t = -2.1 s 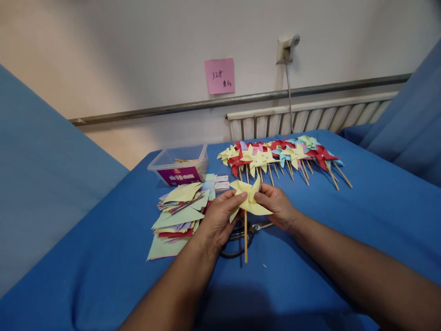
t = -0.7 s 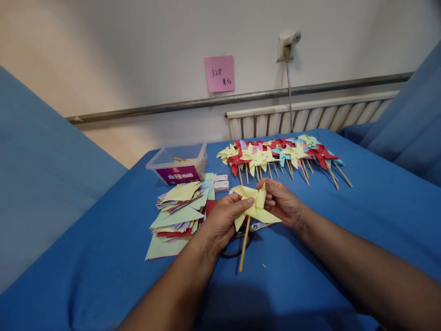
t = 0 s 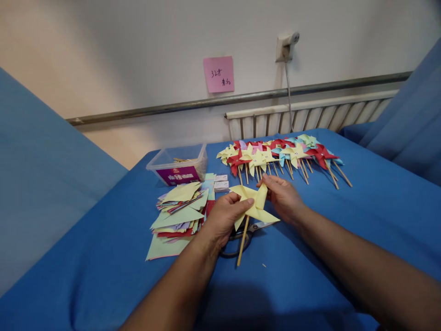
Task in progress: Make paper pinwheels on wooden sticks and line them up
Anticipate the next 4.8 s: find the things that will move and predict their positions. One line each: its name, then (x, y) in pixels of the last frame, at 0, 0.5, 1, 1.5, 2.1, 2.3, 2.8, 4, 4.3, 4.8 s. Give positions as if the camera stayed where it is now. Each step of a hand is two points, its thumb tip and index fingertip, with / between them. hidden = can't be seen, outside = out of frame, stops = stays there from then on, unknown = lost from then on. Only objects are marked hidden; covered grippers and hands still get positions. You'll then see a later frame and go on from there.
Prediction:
yellow paper pinwheel on a wooden stick: (252, 204) (248, 202) (249, 201) (247, 202) (244, 197) (244, 196) (241, 193) (237, 180) (237, 183) (236, 185)
left hand: (257, 200)/(255, 199) (255, 198)/(247, 200) (255, 197)/(246, 200) (255, 197)/(248, 195) (247, 193)/(244, 188) (248, 193)/(246, 188) (244, 189)/(244, 185) (232, 184)/(234, 182) stops
right hand: (263, 176)/(259, 185) (255, 194)/(246, 186) (254, 195)/(246, 186) (252, 197)/(245, 194) (244, 208)/(244, 184) (246, 205)/(245, 183) (247, 198)/(253, 178) (242, 214)/(240, 222) (241, 215)/(240, 225) (239, 218)/(239, 225)

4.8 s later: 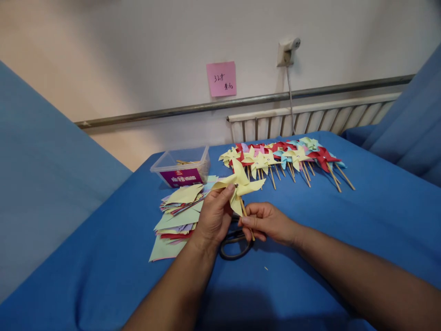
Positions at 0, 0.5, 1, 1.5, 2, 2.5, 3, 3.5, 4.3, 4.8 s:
yellow paper pinwheel on a wooden stick: (238, 188) (236, 190) (237, 191) (228, 185) (233, 177) (282, 155) stops
left hand: (237, 185)/(238, 182) (238, 187)/(237, 183) (238, 187)/(236, 183) (231, 183)/(229, 180) (231, 181)/(229, 178) (226, 183)/(227, 179) (235, 187)/(233, 183) (239, 190)/(237, 186) (242, 192)/(240, 188) (244, 193)/(241, 189)
right hand: (241, 220)/(241, 227) (243, 221)/(245, 226) (243, 219)/(248, 222) (240, 218)/(245, 217) (240, 208)/(246, 210) (282, 175)/(283, 180) (286, 178)/(286, 180) (284, 177)/(285, 179) (286, 176)/(288, 178) (290, 175)/(290, 177)

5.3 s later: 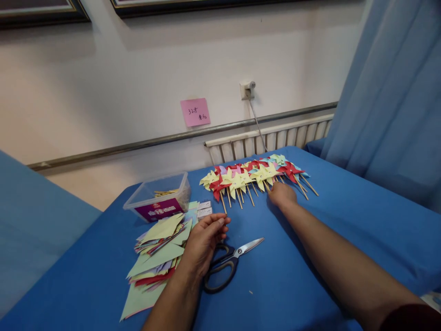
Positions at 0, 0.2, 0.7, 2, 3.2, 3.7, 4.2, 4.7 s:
left hand: (226, 220)/(225, 217) (227, 220)/(226, 217) (229, 221)/(227, 218) (234, 224)/(232, 221) (238, 229)/(237, 227) (238, 227)/(236, 225) (204, 212)/(201, 211) (220, 219)/(219, 218)
right hand: (272, 192)/(273, 192) (272, 192)/(273, 193) (271, 191)/(274, 192) (261, 192)/(263, 195) (269, 194)/(269, 192) (267, 195)/(268, 196) (251, 194)/(257, 200) (231, 228)/(239, 233)

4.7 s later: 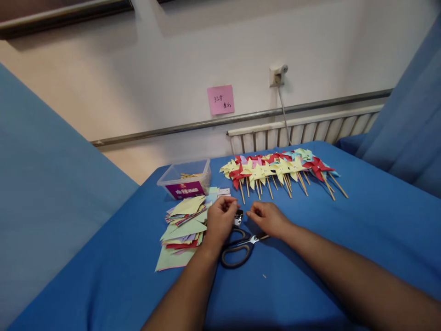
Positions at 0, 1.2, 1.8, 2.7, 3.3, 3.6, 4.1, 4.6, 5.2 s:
yellow paper square with diagonal cuts: (188, 205) (196, 203) (189, 199) (200, 209) (204, 208) (200, 206) (181, 189) (252, 199) (252, 195)
left hand: (238, 203)/(237, 202) (198, 206)/(192, 203) (181, 200)/(181, 201) (200, 204)/(194, 213) (210, 214)/(203, 212) (196, 205)/(196, 212) (177, 194)/(174, 195) (246, 193)/(242, 195) (247, 200)/(244, 202)
right hand: (247, 213)/(254, 219) (249, 221)/(252, 223) (250, 222)/(252, 225) (249, 222)/(251, 224) (250, 223)/(251, 225) (250, 223)/(251, 225) (249, 223)/(250, 225) (258, 191)/(255, 192) (259, 190)/(255, 192)

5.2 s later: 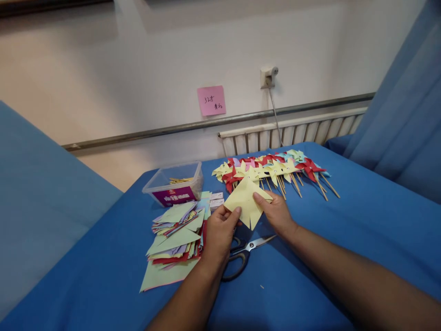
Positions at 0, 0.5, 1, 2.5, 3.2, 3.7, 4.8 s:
yellow paper square with diagonal cuts: (247, 201) (240, 199) (239, 207) (235, 208) (241, 204) (239, 205) (237, 207)
left hand: (242, 207)/(239, 208) (236, 205)/(234, 200) (235, 204)/(232, 202) (236, 205)/(236, 196) (242, 208)/(243, 202) (244, 209)/(243, 201) (242, 209)/(239, 197)
right hand: (254, 196)/(250, 197) (249, 203)/(248, 208) (252, 198)/(254, 203) (245, 220)/(246, 223) (250, 208)/(252, 212) (248, 211)/(251, 215) (247, 217)/(247, 215)

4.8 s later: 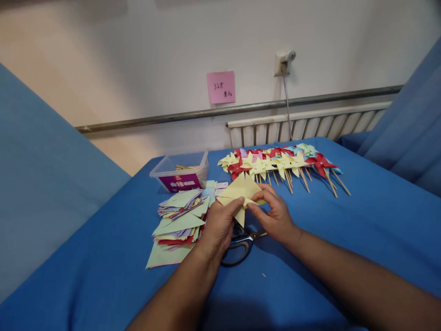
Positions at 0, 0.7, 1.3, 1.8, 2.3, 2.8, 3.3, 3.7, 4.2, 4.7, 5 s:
yellow paper square with diagonal cuts: (242, 195) (253, 210) (253, 198) (251, 199) (250, 200) (251, 199) stops
left hand: (247, 197)/(244, 186) (257, 212)/(256, 205) (251, 201)/(251, 195) (252, 202)/(251, 195) (251, 201)/(249, 193) (252, 201)/(248, 194) (251, 200)/(246, 193) (248, 198)/(249, 194) (245, 197)/(249, 194) (250, 197)/(254, 200) (247, 196)/(251, 203)
right hand: (251, 205)/(252, 204) (249, 207)/(248, 203) (253, 193)/(249, 189) (252, 194)/(247, 191) (255, 193)/(248, 191) (259, 190)/(249, 188) (252, 196)/(251, 194) (253, 195)/(251, 191) (253, 196)/(251, 192) (253, 195)/(250, 191) (256, 193)/(251, 192)

